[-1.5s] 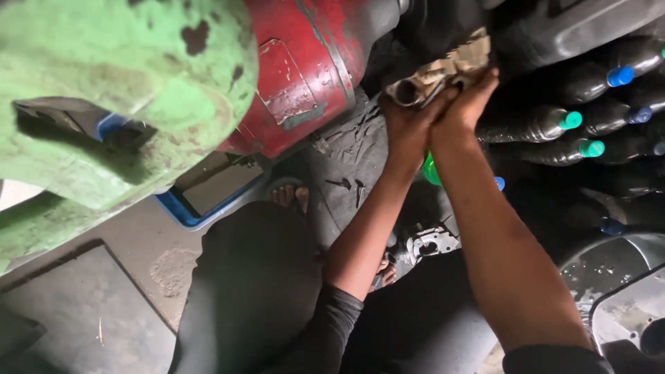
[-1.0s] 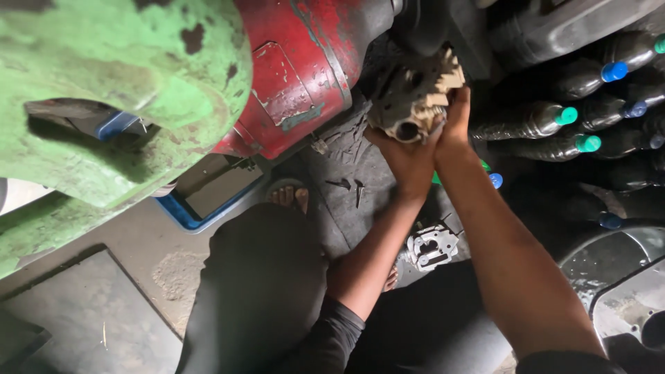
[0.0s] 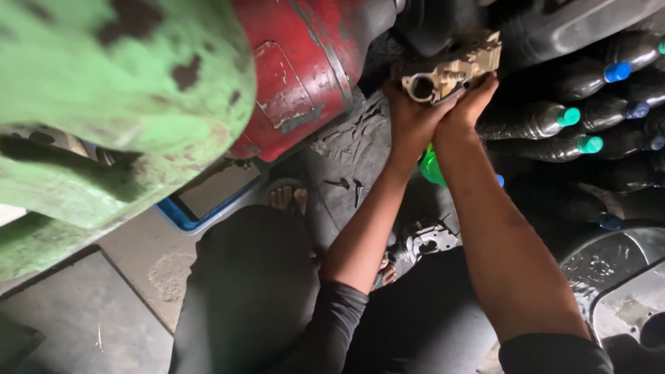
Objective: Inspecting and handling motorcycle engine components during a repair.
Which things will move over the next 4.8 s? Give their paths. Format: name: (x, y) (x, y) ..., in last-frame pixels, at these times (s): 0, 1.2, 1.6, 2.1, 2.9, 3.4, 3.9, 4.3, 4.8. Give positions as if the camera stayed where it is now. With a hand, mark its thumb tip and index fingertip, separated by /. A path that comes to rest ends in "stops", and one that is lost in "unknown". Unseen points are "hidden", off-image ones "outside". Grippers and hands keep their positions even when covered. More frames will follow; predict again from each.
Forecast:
finned metal cylinder head: (449, 71) (446, 109) (421, 89) (422, 84) (434, 82) (431, 95) (461, 84) (444, 101) (462, 130)
left hand: (459, 92)/(414, 63) (440, 137)/(411, 82) (443, 118)/(389, 80) (442, 103)/(405, 69) (450, 101)/(419, 73) (460, 120)/(394, 86) (473, 120)/(428, 71) (470, 136)/(401, 93) (445, 170)/(431, 107)
right hand: (496, 74)/(469, 51) (547, 85)/(458, 78) (488, 75)/(431, 62) (492, 63)/(433, 50) (504, 64)/(449, 48) (504, 72)/(460, 62) (534, 82)/(498, 59) (522, 92)/(477, 75) (531, 86)/(464, 87)

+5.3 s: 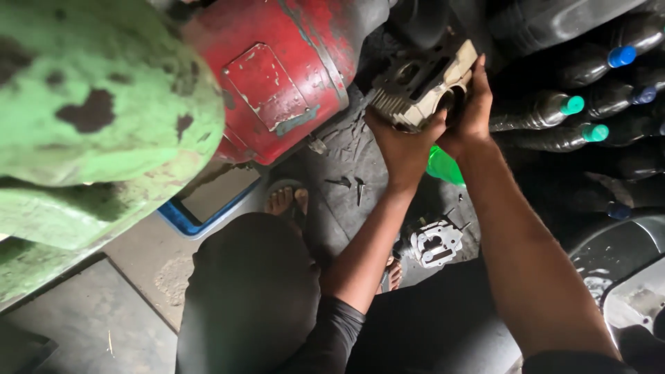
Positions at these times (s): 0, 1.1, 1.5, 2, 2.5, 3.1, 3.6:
finned metal cylinder head: (426, 83) (443, 63) (419, 67) (428, 62) (437, 57) (425, 63) (425, 67)
left hand: (444, 113)/(390, 92) (450, 98)/(409, 72) (435, 92)/(383, 72) (441, 91)/(405, 69) (443, 85)/(412, 63) (435, 89)/(394, 68) (445, 95)/(410, 73)
right hand: (485, 57)/(436, 48) (495, 51)/(463, 36) (465, 53)/(438, 43) (475, 45)/(444, 33) (486, 37)/(452, 19) (473, 54)/(440, 39) (470, 55)/(438, 42)

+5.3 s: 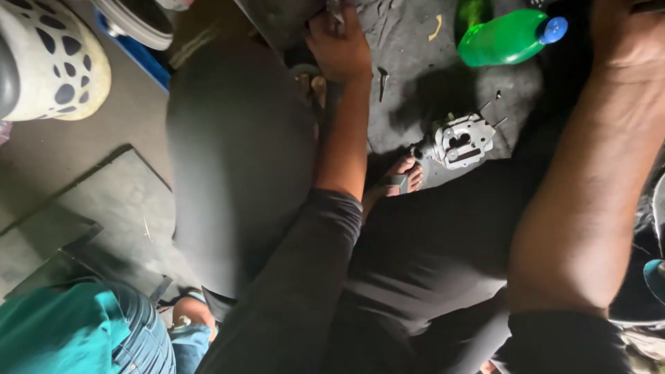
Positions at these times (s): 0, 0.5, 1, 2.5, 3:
finned metal cylinder head: (642, 5) outside outside outside outside
left hand: (345, 7)/(331, 16) (340, 17)/(329, 19) (365, 69)/(362, 60) (390, 85)/(382, 69) outside

